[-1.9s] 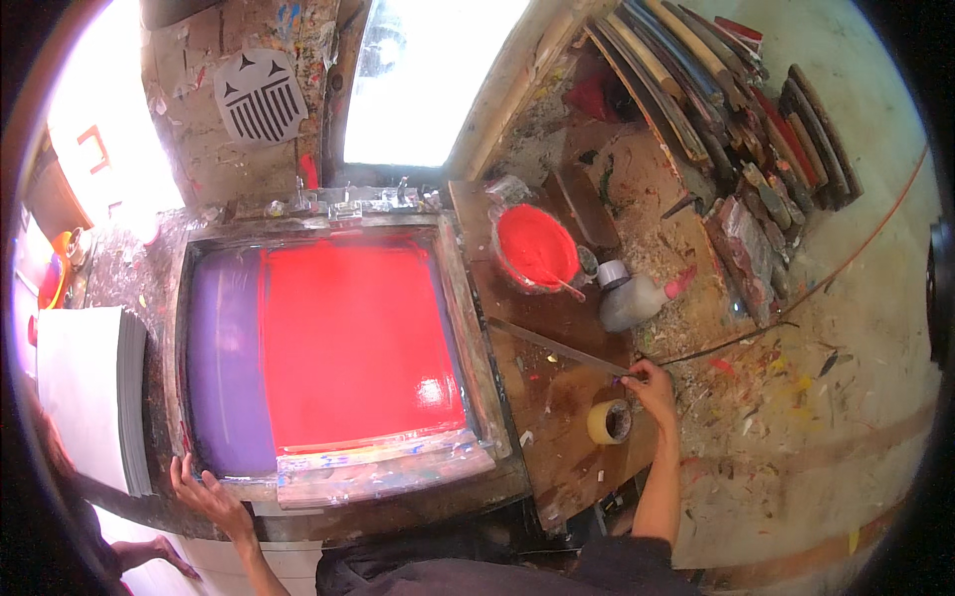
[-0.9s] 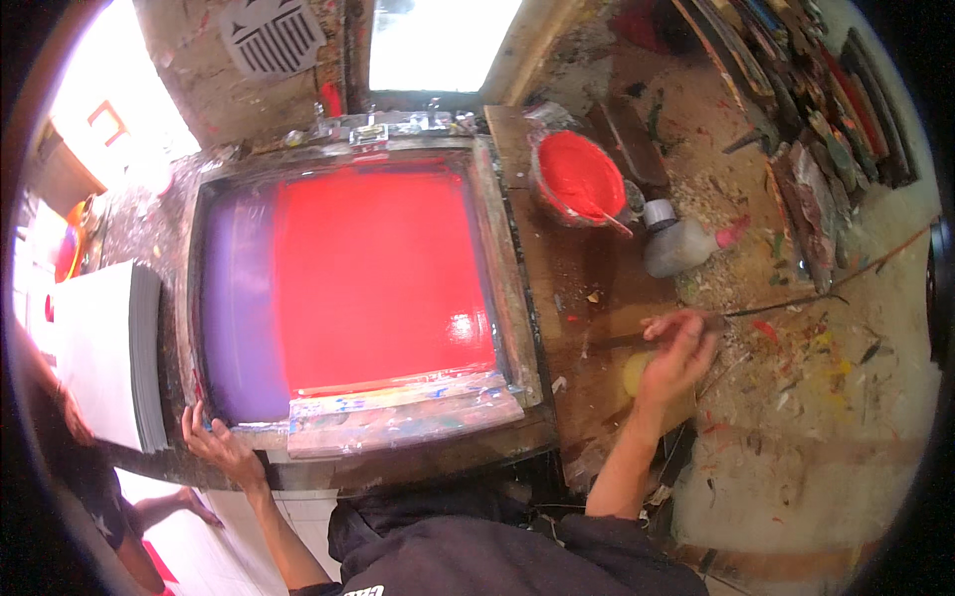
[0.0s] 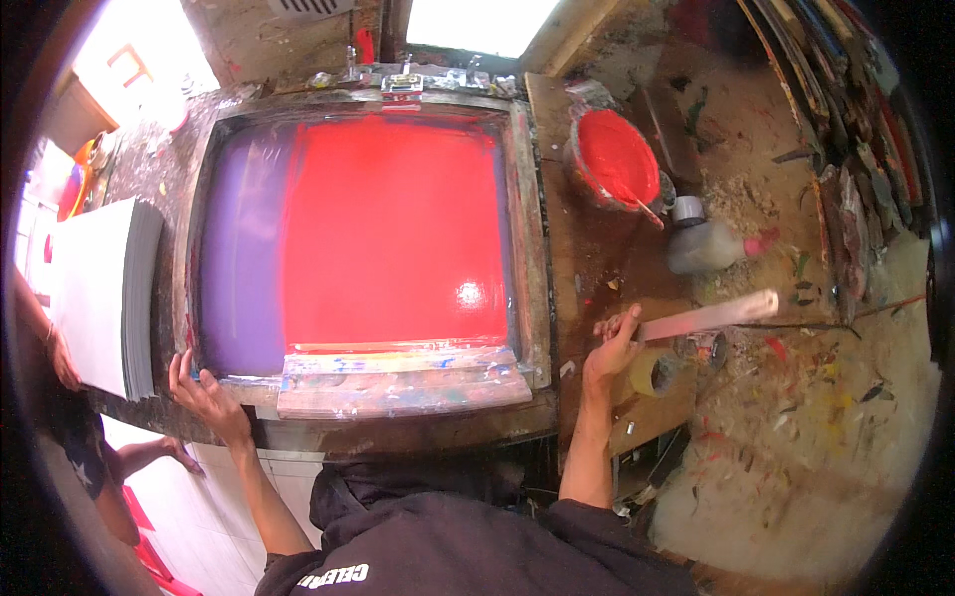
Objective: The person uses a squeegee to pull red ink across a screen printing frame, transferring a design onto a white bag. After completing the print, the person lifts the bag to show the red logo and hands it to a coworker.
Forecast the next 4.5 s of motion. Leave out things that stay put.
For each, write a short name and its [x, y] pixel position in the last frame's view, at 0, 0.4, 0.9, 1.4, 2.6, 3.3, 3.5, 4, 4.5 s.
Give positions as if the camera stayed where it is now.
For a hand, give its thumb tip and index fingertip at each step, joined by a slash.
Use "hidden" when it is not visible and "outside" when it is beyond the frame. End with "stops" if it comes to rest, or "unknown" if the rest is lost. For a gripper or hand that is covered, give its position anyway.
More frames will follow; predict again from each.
long flat metal ruler: [688, 320] [678, 262] [670, 237] [673, 235] [683, 245] [614, 339] [616, 349] [598, 333] [587, 328]
right hand: [643, 306]/[622, 329] [637, 245]/[623, 274] [625, 242]/[615, 275] [628, 241]/[615, 273] [648, 232]/[628, 258] [612, 347]/[618, 342] [617, 344]/[628, 331] [598, 329]/[607, 309] [585, 339]/[596, 318]

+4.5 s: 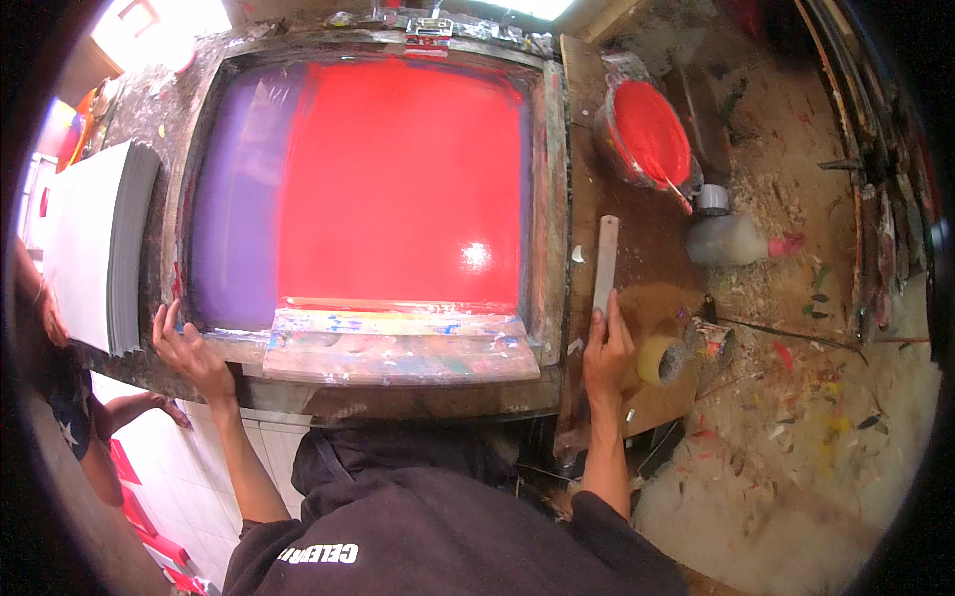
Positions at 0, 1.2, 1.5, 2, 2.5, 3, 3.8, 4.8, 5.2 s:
long flat metal ruler: [601, 302] [571, 248] [567, 250] [572, 242] [574, 242] [568, 248] [715, 289] [705, 273] [701, 254]
right hand: [598, 314]/[612, 292] [571, 250]/[581, 223] [569, 258]/[576, 230] [572, 247]/[586, 217] [571, 244]/[583, 214] [566, 249]/[574, 224] [709, 263]/[685, 270] [639, 238]/[617, 275] [638, 227]/[619, 270]

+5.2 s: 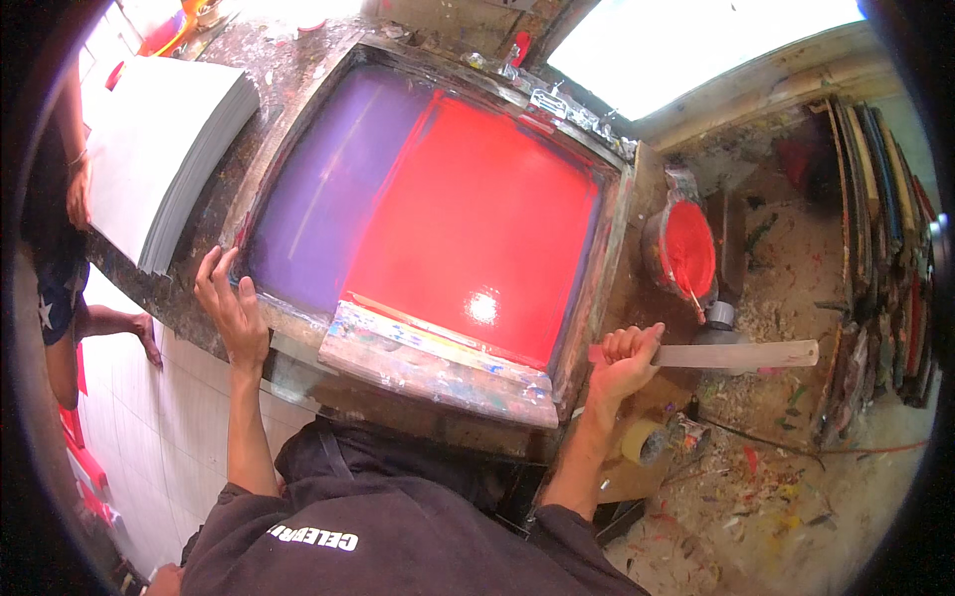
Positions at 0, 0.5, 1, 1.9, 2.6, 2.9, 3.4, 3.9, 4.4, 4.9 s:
long flat metal ruler: [707, 356] [711, 348] [704, 355] [701, 363] [700, 370] [697, 387] [696, 391] [688, 398] [694, 391] [698, 381]
right hand: [665, 325]/[639, 356] [659, 320]/[637, 353] [649, 328]/[627, 360] [646, 334]/[622, 363] [653, 339]/[626, 366] [650, 345]/[622, 370] stops

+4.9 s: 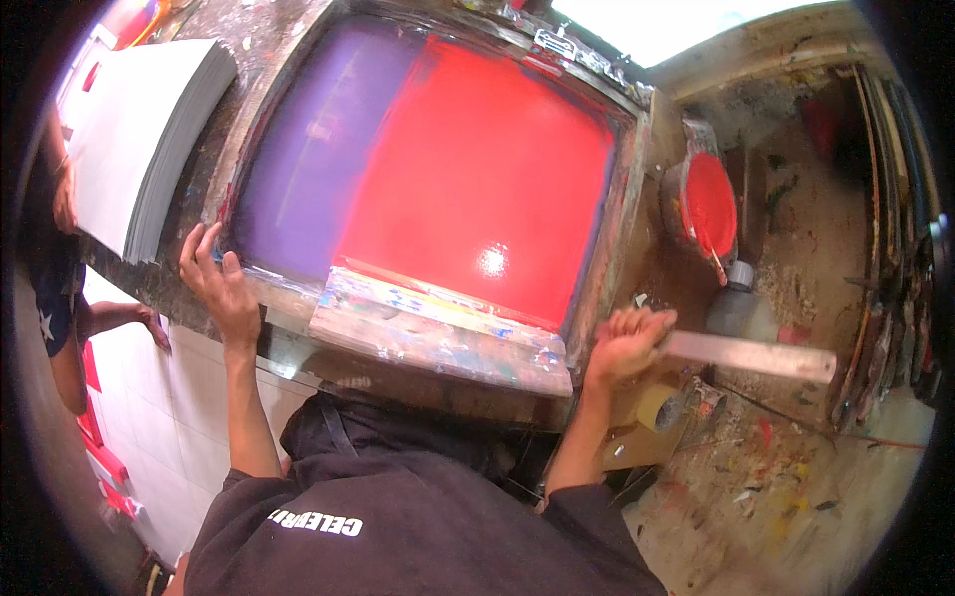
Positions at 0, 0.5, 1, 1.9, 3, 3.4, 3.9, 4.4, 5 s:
long flat metal ruler: [719, 350] [716, 371] [769, 293] [728, 325] [746, 225] [728, 355] [733, 325] [741, 271] [743, 267]
right hand: [673, 315]/[642, 335] [665, 325]/[638, 347] [741, 258]/[707, 282] [689, 292]/[657, 312] [689, 209]/[663, 235] [679, 316]/[649, 336] [676, 288]/[655, 309] [680, 244]/[658, 270] [687, 244]/[665, 270]

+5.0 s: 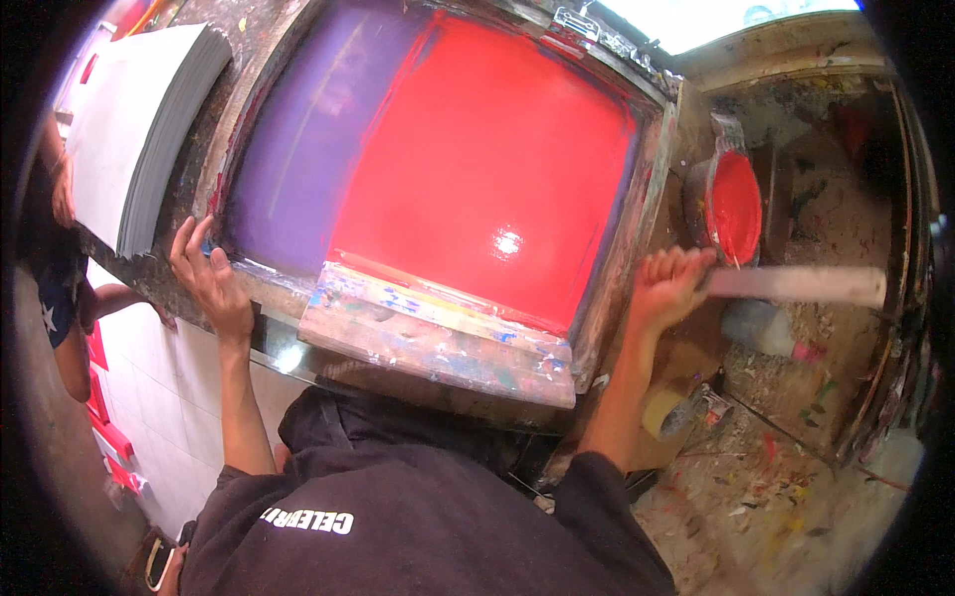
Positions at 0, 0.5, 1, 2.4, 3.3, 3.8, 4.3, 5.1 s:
long flat metal ruler: [767, 283] [770, 251] [767, 233] [727, 236] [735, 290] [740, 331] stops
right hand: [711, 252]/[685, 276] [711, 224]/[686, 251] [707, 216]/[680, 252] [670, 250]/[648, 284] [671, 284]/[643, 317] [678, 310]/[646, 337] [681, 310]/[650, 338] [687, 307]/[656, 339]

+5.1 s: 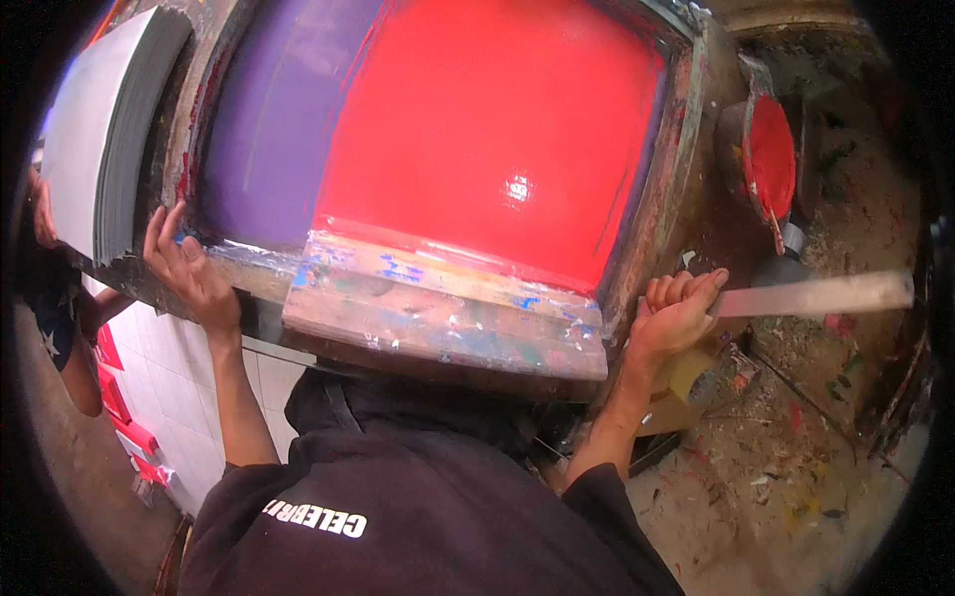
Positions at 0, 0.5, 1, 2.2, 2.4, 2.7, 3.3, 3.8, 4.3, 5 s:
long flat metal ruler: [782, 299] [790, 276] [783, 287] [785, 255] [794, 262] [790, 282] [782, 299] [777, 315] [775, 330] [783, 318]
right hand: [728, 267]/[693, 300] [729, 255]/[697, 288] [723, 266]/[688, 298] [724, 245]/[692, 276] [723, 249]/[690, 283] [729, 258]/[694, 290] [718, 275]/[682, 311] [723, 287]/[686, 318] [726, 286]/[689, 313] [729, 276]/[692, 305]

